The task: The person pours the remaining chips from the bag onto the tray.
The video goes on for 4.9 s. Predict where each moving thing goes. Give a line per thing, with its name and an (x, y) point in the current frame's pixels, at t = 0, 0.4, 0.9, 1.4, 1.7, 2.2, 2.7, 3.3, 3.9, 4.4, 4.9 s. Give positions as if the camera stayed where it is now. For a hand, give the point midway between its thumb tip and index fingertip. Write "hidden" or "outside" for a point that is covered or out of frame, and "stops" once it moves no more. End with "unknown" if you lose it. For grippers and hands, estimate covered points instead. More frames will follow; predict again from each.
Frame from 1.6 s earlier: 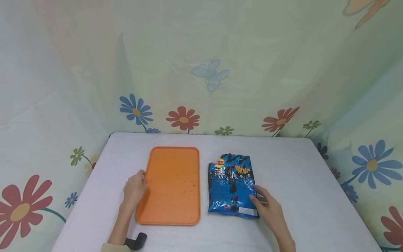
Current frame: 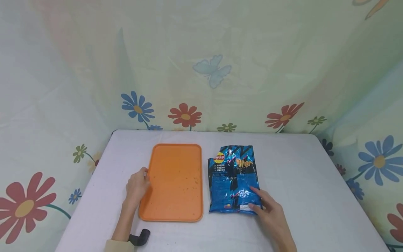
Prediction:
blue chip bag: (234, 180) (236, 172) (233, 160) (222, 158) (218, 158) (216, 159) (213, 164) (210, 167) (202, 171) (205, 169) (202, 168)
right hand: (258, 194) (261, 188) (259, 181) (253, 177) (249, 174) (246, 170) (242, 170) (237, 171) (230, 172) stops

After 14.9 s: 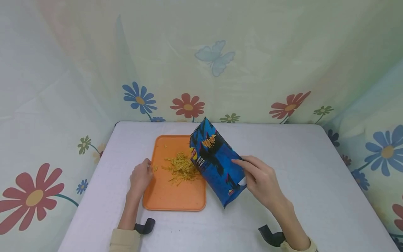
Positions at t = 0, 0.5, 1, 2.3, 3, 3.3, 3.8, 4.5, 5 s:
blue chip bag: (218, 162) (229, 161) (249, 158) (255, 155) (247, 152) (244, 153) (241, 155) (239, 160) (238, 165)
right hand: (247, 165) (256, 165) (275, 164) (275, 171) (259, 175) (255, 177) (248, 182) (237, 184) (229, 187)

